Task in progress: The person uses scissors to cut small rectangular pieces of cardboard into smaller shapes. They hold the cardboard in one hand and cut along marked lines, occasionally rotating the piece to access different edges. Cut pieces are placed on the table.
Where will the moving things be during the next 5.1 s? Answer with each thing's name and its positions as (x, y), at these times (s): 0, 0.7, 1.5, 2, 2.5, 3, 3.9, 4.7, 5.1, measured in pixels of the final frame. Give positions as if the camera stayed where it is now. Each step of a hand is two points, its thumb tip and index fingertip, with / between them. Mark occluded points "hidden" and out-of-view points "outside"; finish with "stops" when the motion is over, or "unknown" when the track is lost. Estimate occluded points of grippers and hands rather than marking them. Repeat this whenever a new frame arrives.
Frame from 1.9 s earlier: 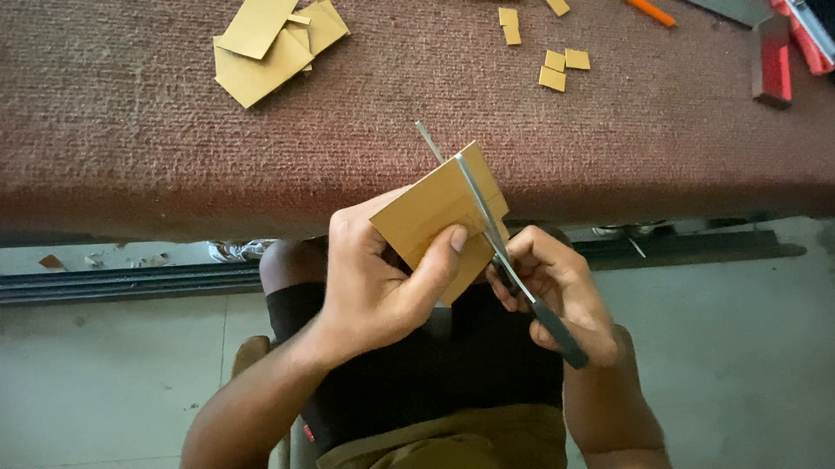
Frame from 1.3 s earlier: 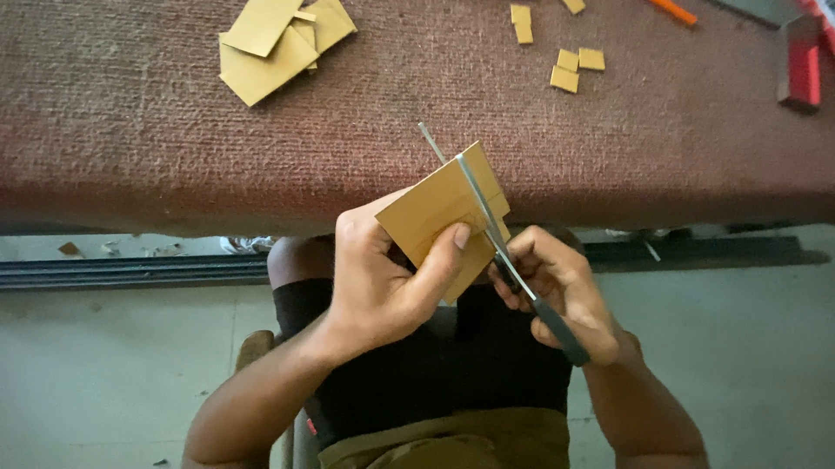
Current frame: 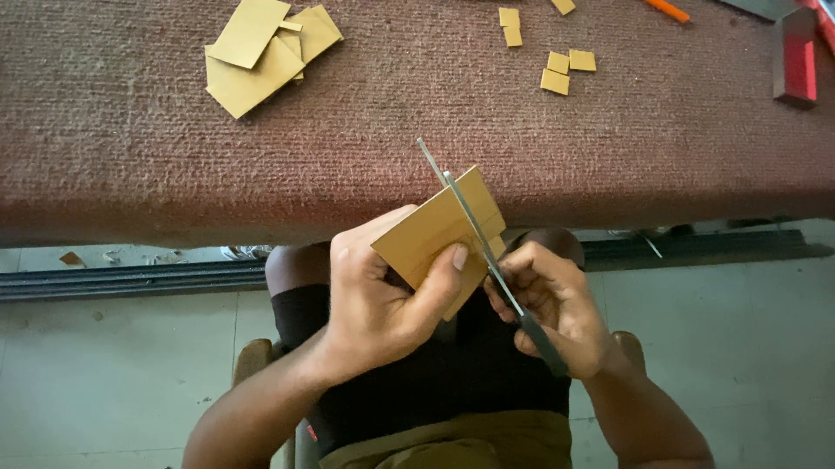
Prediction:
black-handled scissors: (496, 267) (492, 268) (492, 273) (495, 271) (487, 269) (487, 266) (478, 290) (499, 263) (495, 263)
marked tan cardboard sheet: (441, 240) (446, 244) (440, 238) (448, 236) (440, 239) (446, 239) (362, 172) (450, 194) (445, 196)
left hand: (457, 244)/(422, 274) (457, 245)/(416, 286) (457, 240)/(431, 274) (460, 234)/(425, 269) (449, 242)/(445, 265) (456, 247)/(438, 273) (317, 182)/(293, 153) (459, 225)/(427, 153) (451, 229)/(419, 157)
right hand: (509, 330)/(494, 292) (503, 330)/(494, 293) (512, 346)/(494, 296) (512, 344)/(496, 297) (501, 335)/(495, 303) (495, 328)/(497, 300) (526, 362)/(490, 305) (540, 339)/(497, 292) (533, 336)/(494, 291)

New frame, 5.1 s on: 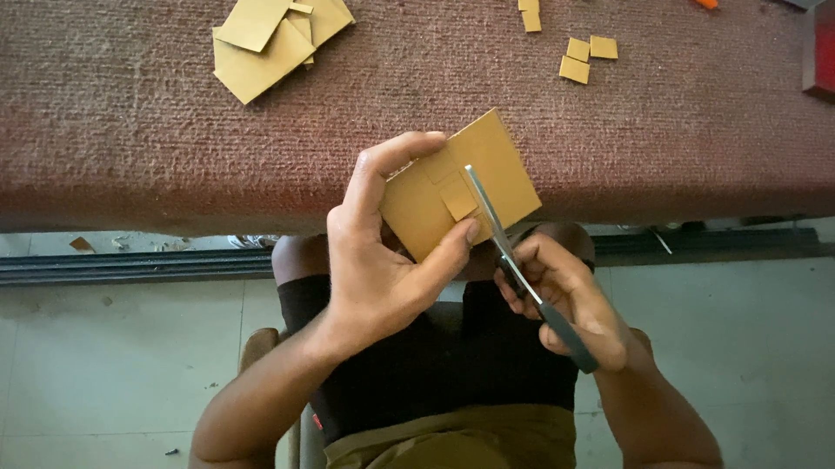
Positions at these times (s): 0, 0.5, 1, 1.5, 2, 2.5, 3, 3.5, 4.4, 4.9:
black-handled scissors: (506, 257) (499, 253) (499, 252) (500, 252) (500, 261) (484, 267) (489, 270) (496, 275) (500, 268) (632, 101)
marked tan cardboard sheet: (458, 186) (451, 185) (457, 192) (463, 197) (397, 159) (354, 143) (346, 156) (363, 176) (159, 105) (279, 89)
small tan cardboard square: hidden hidden hidden hidden hidden hidden (402, 194) (405, 199) (406, 201) (530, 44)
left hand: (464, 220)/(432, 144) (461, 216)/(420, 142) (467, 223)/(432, 149) (469, 229)/(442, 155) (411, 188)/(346, 123) (369, 175)/(289, 121) (353, 182)/(274, 146) (369, 207)/(308, 201) (184, 119)/(62, 86) (218, 122)/(246, 99)
right hand: (546, 332)/(504, 285) (512, 316)/(509, 288) (511, 320)/(505, 290) (517, 316)/(504, 288) (523, 330)/(503, 286) (493, 309)/(500, 288) (504, 318)/(511, 292) (503, 323)/(520, 299) (509, 320)/(529, 286) (600, 183)/(683, 114)

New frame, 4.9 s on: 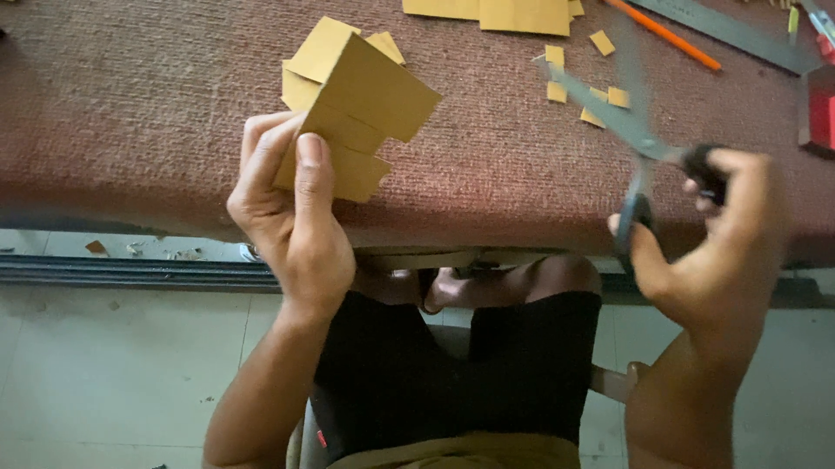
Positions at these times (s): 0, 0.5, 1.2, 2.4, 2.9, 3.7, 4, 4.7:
black-handled scissors: (648, 146) (494, 290) (533, 304) (527, 287) (519, 288) (525, 303) (521, 300) (538, 306)
marked tan cardboard sheet: (356, 117) (419, 146) (469, 165) (543, 217) (537, 215) (541, 248) (542, 250) (563, 268)
left hand: (306, 141)/(326, 124) (398, 187)/(405, 200) (435, 194)/(452, 208) (512, 248)/(499, 285) (512, 247)/(510, 277) (505, 257)/(483, 284) (502, 257)/(483, 285) (525, 276)/(516, 303)
right hand: (617, 216)/(694, 160) (492, 353)/(490, 302) (529, 370)/(516, 300) (531, 365)/(515, 300) (534, 356)/(514, 299) (529, 359)/(508, 324) (508, 349)/(508, 328) (532, 371)/(516, 319)

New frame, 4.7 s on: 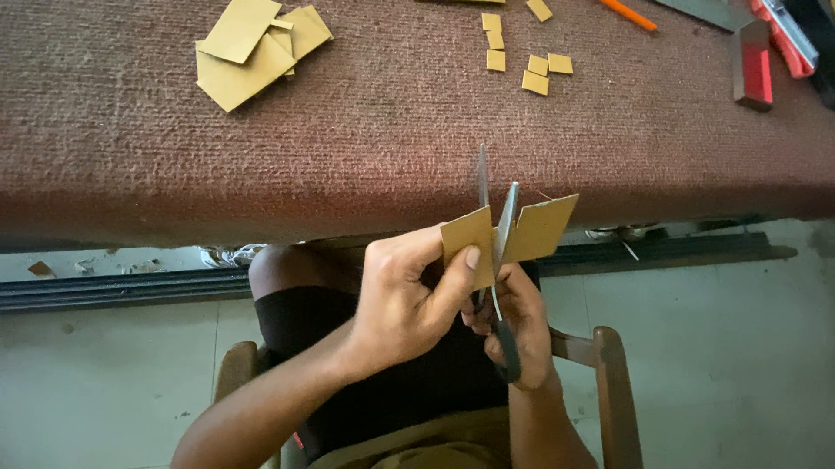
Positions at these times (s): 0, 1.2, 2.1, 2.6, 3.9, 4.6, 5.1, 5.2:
black-handled scissors: (493, 280) (469, 283) (470, 280) (465, 274) (485, 299) (475, 260) (461, 240) (460, 238)
marked tan cardboard sheet: (509, 238) (479, 260) (480, 262) (485, 304) (559, 290) (431, 179) stops
plain tan cardboard rectangle: hidden hidden hidden (438, 262) (226, 46) stops
left hand: (471, 250)/(467, 279) (445, 235)/(476, 168) (452, 234)/(479, 179) (436, 224)/(472, 187) (516, 259)/(538, 298) (409, 179)/(411, 175) stops
right hand: (489, 346)/(475, 296) (465, 336)/(467, 304) (463, 335)/(465, 299) (468, 349)/(474, 296) (490, 358)/(498, 291) (491, 337)/(462, 278) (481, 321)/(452, 261) (481, 318)/(451, 261)

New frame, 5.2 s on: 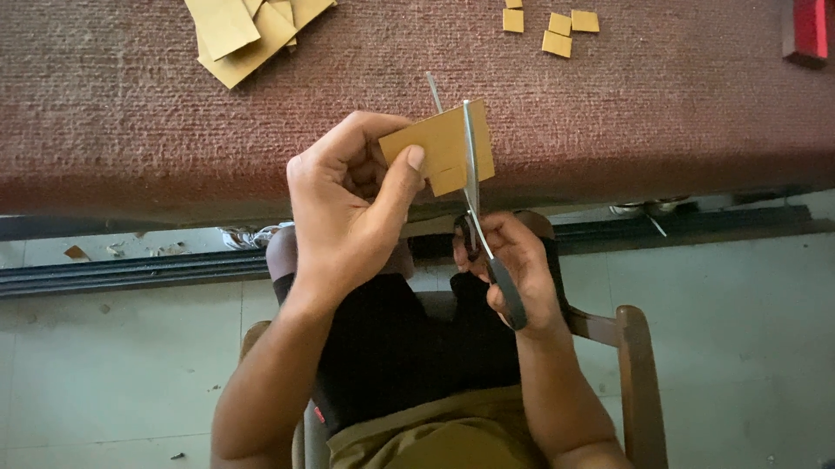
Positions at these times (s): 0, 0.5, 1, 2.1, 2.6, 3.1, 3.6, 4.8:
black-handled scissors: (474, 215) (469, 212) (470, 220) (472, 226) (471, 222) (471, 217) (469, 212) (520, 225)
marked tan cardboard sheet: (442, 147) (441, 147) (439, 149) (436, 147) (437, 149) (438, 147) (437, 145) (508, 183)
left hand: (415, 146)/(417, 144) (414, 146)/(417, 142) (415, 151)/(418, 144) (409, 149)/(412, 146) (411, 153)/(414, 150) (410, 151)/(413, 146) (412, 149)/(415, 142) (503, 207)/(489, 233)
right hand: (496, 298)/(465, 239) (489, 291)/(462, 239) (479, 287)/(468, 253) (488, 305)/(461, 252) (487, 297)/(458, 244) (489, 295)/(459, 243) (479, 284)/(461, 246) (516, 299)/(491, 231)

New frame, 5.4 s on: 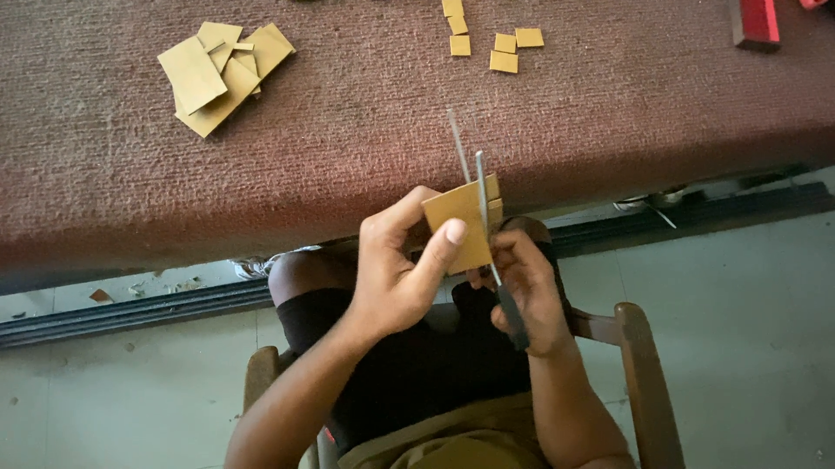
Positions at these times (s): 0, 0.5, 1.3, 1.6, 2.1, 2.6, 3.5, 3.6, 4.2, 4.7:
black-handled scissors: (489, 251) (485, 256) (476, 253) (465, 265) (446, 272) (449, 276) (493, 274) (518, 251) (479, 195) (493, 222)
marked tan cardboard sheet: (462, 224) (460, 228) (450, 227) (430, 216) (374, 199) (363, 205) (380, 229) (316, 209) (330, 167) (325, 173)
tiny tan cardboard tab: hidden hidden hidden hidden hidden hidden (428, 216) (486, 171) (412, 75) (430, 115)
left hand: (462, 224)/(468, 227) (452, 219)/(458, 233) (461, 211)/(471, 228) (430, 206)/(447, 204) (357, 194)/(372, 176) (347, 196)/(367, 188) (378, 207)/(397, 227) (291, 194)/(320, 209) (326, 177)/(340, 171) (314, 170)/(299, 173)
right hand: (488, 320)/(474, 252) (478, 326)/(471, 256) (468, 311)/(463, 253) (465, 334)/(456, 261) (446, 334)/(451, 289) (448, 317)/(457, 291) (511, 305)/(516, 281) (534, 293)/(526, 282) (536, 242)/(459, 253) (555, 264)/(489, 296)

